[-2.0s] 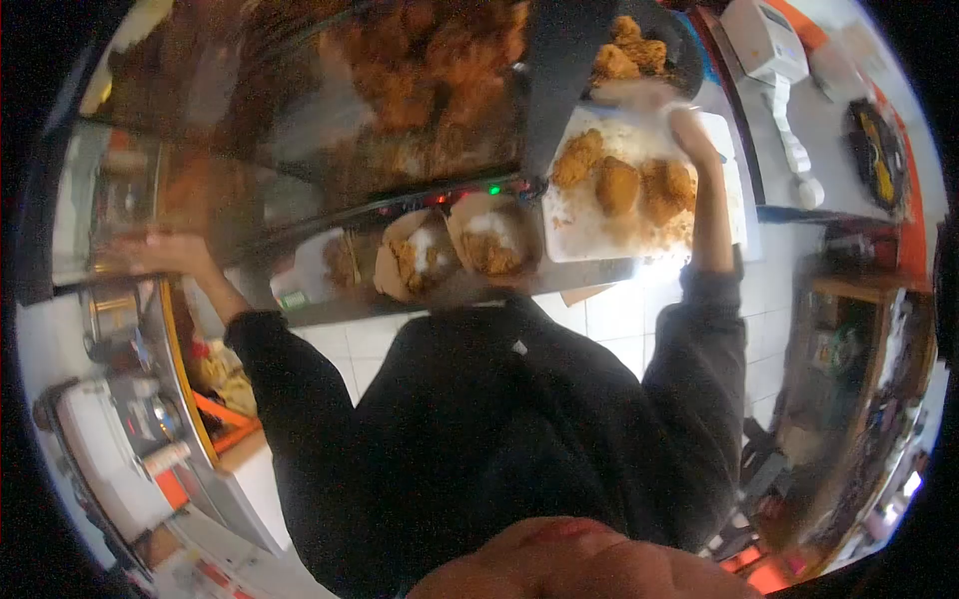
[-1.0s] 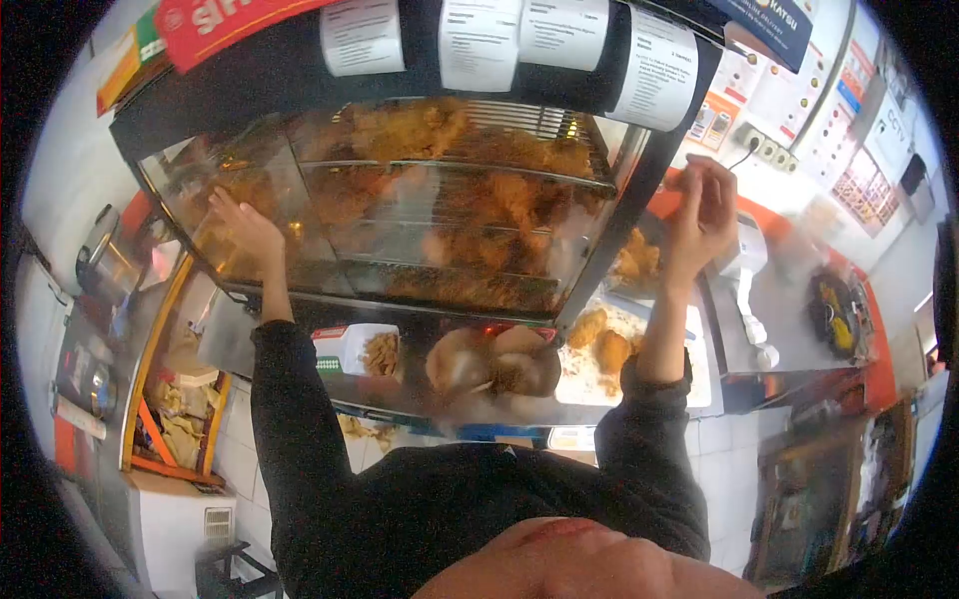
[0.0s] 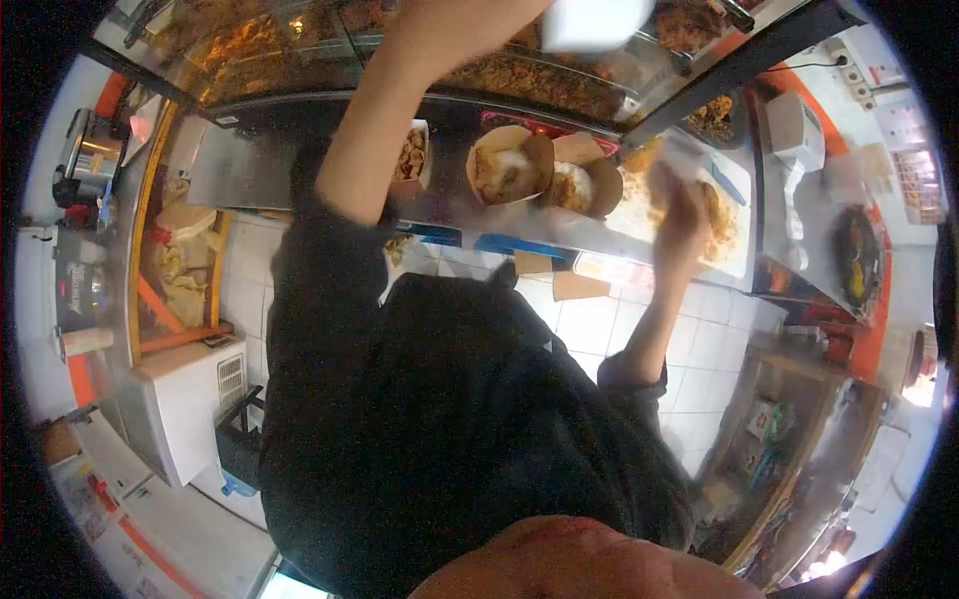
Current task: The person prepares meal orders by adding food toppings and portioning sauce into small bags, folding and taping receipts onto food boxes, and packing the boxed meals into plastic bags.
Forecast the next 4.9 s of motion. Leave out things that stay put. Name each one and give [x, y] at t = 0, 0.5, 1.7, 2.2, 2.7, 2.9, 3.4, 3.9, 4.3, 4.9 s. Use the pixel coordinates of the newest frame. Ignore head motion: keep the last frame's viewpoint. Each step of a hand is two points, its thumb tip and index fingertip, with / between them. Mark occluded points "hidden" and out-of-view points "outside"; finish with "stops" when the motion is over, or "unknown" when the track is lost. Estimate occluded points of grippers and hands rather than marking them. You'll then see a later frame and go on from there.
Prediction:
white printed food box with fried chicken: [411, 154] [411, 154] [583, 245] [723, 290] [804, 256] [798, 232] [802, 225] stops
brown paper box with rice and chicken: [508, 165] [509, 168] [696, 396] [752, 416] [829, 345] [844, 302] [844, 249] [849, 253] [849, 253] [861, 253]
brown paper box with rice and chicken: [581, 178] [590, 179] [719, 420] [757, 434] [826, 366] [842, 319] [842, 250] stops
white paper receipt: [653, 97] [582, 167] [717, 414] [752, 433] [824, 363] [841, 317] [839, 247] [821, 288] [835, 281] [832, 280]
white paper receipt: [454, 24] [344, 218] [574, 274] [750, 330] [831, 287] [827, 263] [861, 263] [875, 272] [891, 275] [866, 279]

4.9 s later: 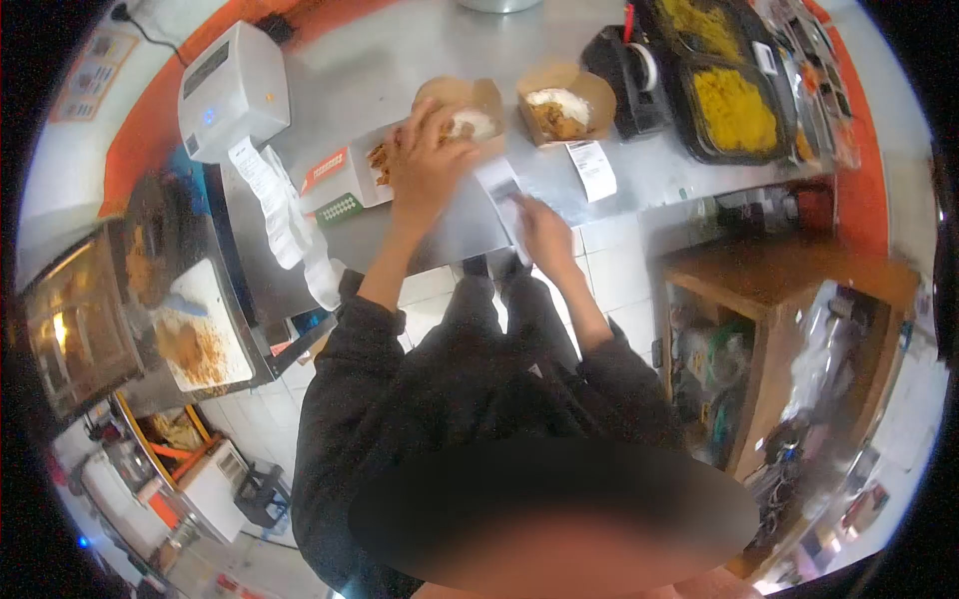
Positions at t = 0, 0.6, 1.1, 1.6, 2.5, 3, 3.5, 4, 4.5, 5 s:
brown paper box with rice and chicken: [462, 120] [491, 184] stops
white paper receipt: [505, 202] [700, 424] hidden hidden hidden hidden hidden hidden hidden hidden
plastic bag of boxed meals with receipt: hidden hidden hidden [857, 475] [857, 475] [857, 475] [857, 475] [855, 478] [872, 498] [835, 514]
left hand: [477, 160]/[472, 149] [720, 451]/[740, 440] [704, 502]/[712, 511] [838, 473]/[840, 473] [879, 429]/[884, 417] [880, 429]/[883, 416] [880, 428]/[883, 413] [877, 425]/[881, 413] [876, 435]/[878, 423] [877, 438]/[879, 424]
right hand: [527, 220]/[520, 197] [683, 424]/[683, 422] [727, 489]/[731, 475] [685, 498]/[680, 498] [822, 518]/[823, 517] [846, 509]/[846, 510] [851, 487]/[854, 486] [868, 481]/[872, 474] unknown

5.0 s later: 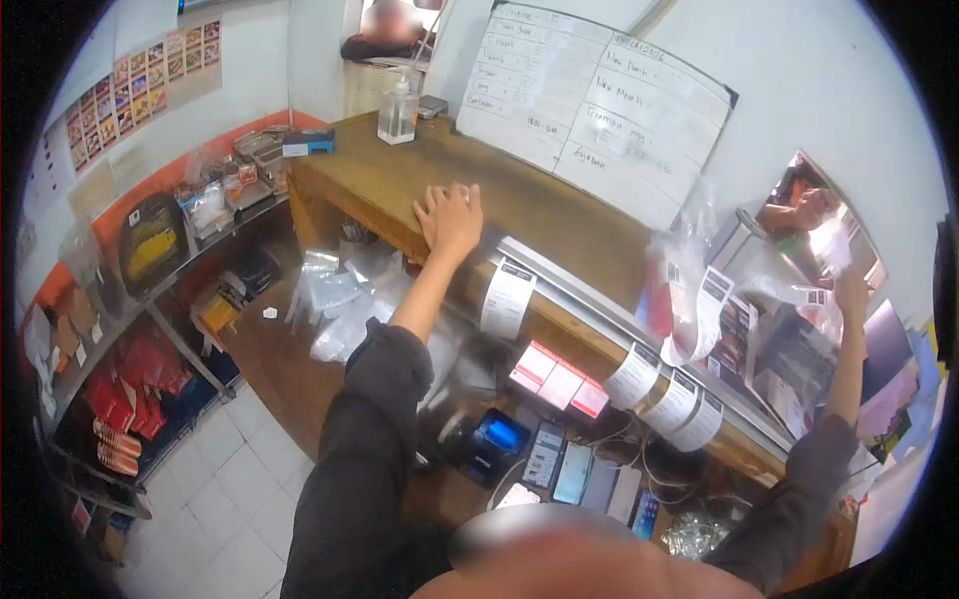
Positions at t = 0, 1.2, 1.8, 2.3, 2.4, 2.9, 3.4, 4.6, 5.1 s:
plastic bag of boxed meals with receipt: [794, 337] [775, 353] hidden hidden hidden hidden hidden hidden hidden
left hand: [474, 188]/[457, 187] [473, 187]/[455, 188] [465, 183]/[450, 185] [462, 183]/[436, 181] [459, 181]/[433, 178] [457, 179]/[433, 177] [468, 310]/[473, 301] [110, 371]/[113, 369] [111, 344]/[115, 346]
right hand: [843, 273]/[846, 269] [602, 407]/[623, 386] [618, 442]/[641, 427] [650, 456]/[672, 444] [644, 460]/[665, 449] [654, 460]/[670, 449] [670, 449]/[684, 439] [353, 112]/[361, 105] [268, 111]/[275, 100]

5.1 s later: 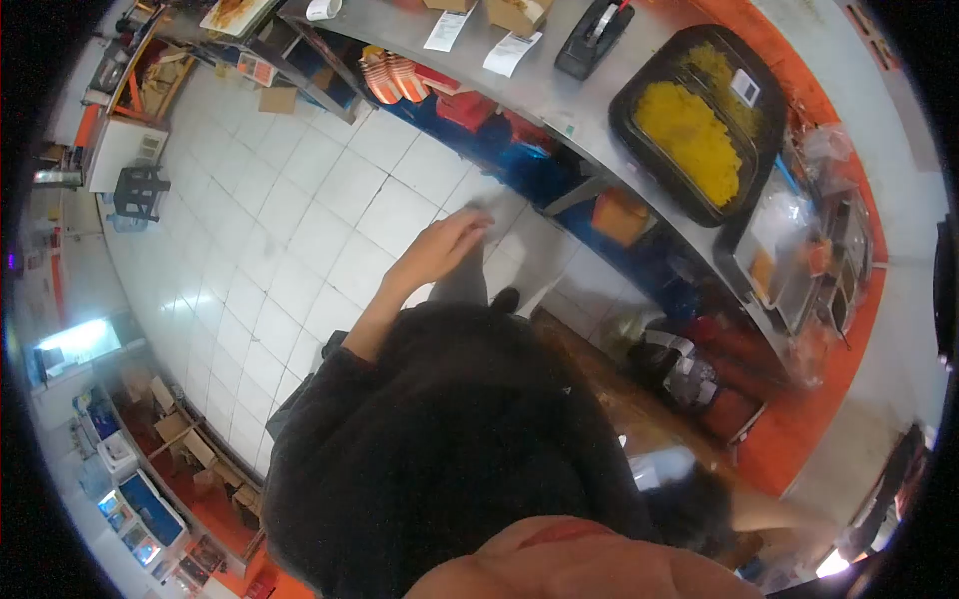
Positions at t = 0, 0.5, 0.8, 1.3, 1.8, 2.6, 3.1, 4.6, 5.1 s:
black mesh food cover: [697, 124] [697, 124] [703, 110] [795, 73] [832, 70] [785, 18] stops
metal serving spoon: hidden hidden hidden hidden [716, 54] [710, 24] [695, 33] [722, 42] outside
left hand: [480, 229]/[487, 223] [484, 54]/[491, 58] [619, 118]/[613, 121] [731, 26]/[733, 46] outside [679, 43]/[673, 48] [677, 52]/[671, 60] [677, 55]/[669, 54] [591, 44]/[592, 56]
right hand: [838, 496]/[843, 508] [681, 170]/[691, 175] [684, 207]/[680, 199] [774, 117]/[779, 114] [726, 86]/[727, 90] [721, 66]/[719, 63] [704, 85]/[702, 79] [737, 88]/[729, 92] [618, 15]/[609, 14]

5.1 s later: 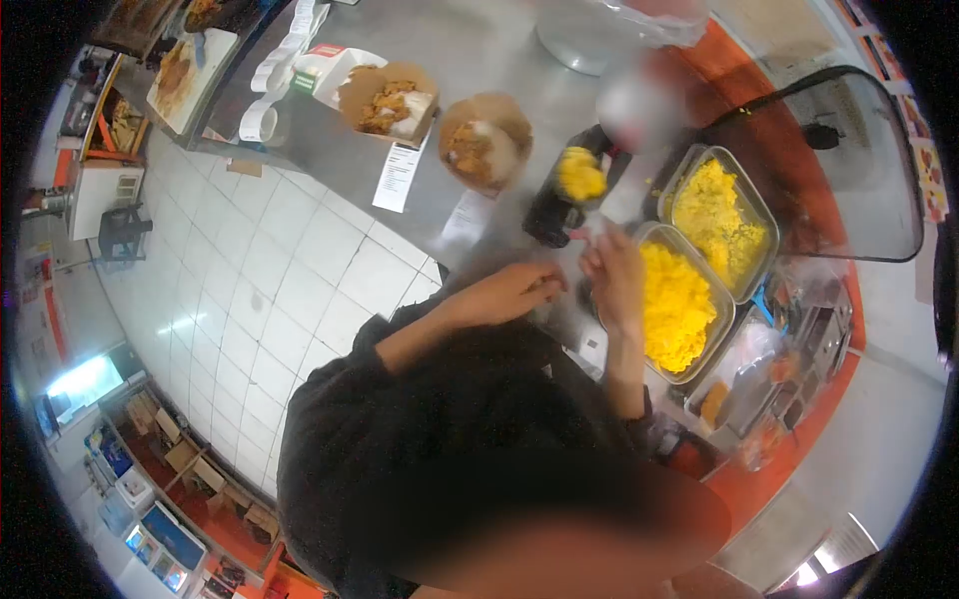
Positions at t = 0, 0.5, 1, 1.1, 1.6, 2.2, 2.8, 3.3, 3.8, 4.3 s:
black mesh food cover: [821, 162] [821, 162] [821, 162] [821, 162] [821, 162] [798, 170] [807, 212] [693, 256] [685, 268] [685, 268]
metal serving spoon: [581, 178] [491, 144] [549, 113] [651, 118] [688, 206] hidden hidden hidden [691, 205] [691, 205]
left hand: [558, 288]/[559, 287] [423, 239]/[440, 240] [457, 254]/[471, 254] [451, 256]/[464, 254] [452, 263]/[462, 261] [332, 417]/[289, 396] [306, 543]/[238, 541] [168, 414]/[124, 393] [376, 541]/[312, 522] [743, 546]/[735, 547]
right hand: [603, 235]/[593, 214] [512, 206]/[512, 160] [572, 172]/[574, 150] [646, 172]/[645, 160] [687, 219]/[691, 209] unknown

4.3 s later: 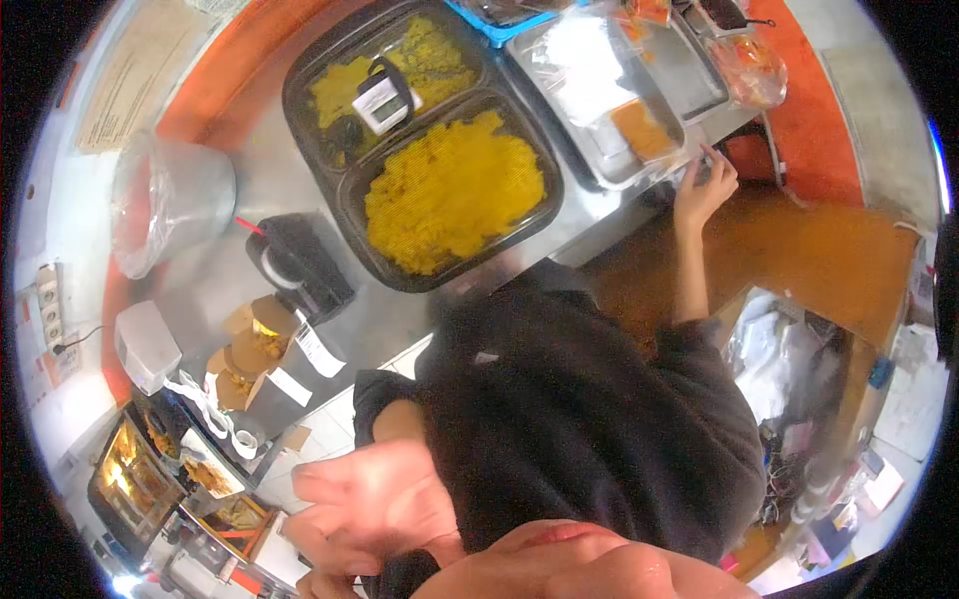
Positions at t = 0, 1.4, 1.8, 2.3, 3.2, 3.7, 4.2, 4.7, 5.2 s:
small bag of red sauce: hidden hidden [458, 81] [238, 371] [241, 373] [241, 373] hidden hidden hidden
left hand: [450, 587]/[323, 597] [377, 317]/[309, 266] [364, 393]/[342, 363] [319, 482]/[297, 479] [295, 419]/[291, 401] [372, 410]/[364, 392] [521, 295]/[510, 289] [625, 137]/[612, 126] [627, 25]/[612, 21]
right hand: [693, 159]/[704, 146] [782, 59]/[793, 60] [461, 95]/[468, 79] [214, 401]/[212, 393] [403, 363]/[400, 358] [574, 245]/[580, 226] [610, 20]/[608, 9] [625, 12]/[620, 4] outside

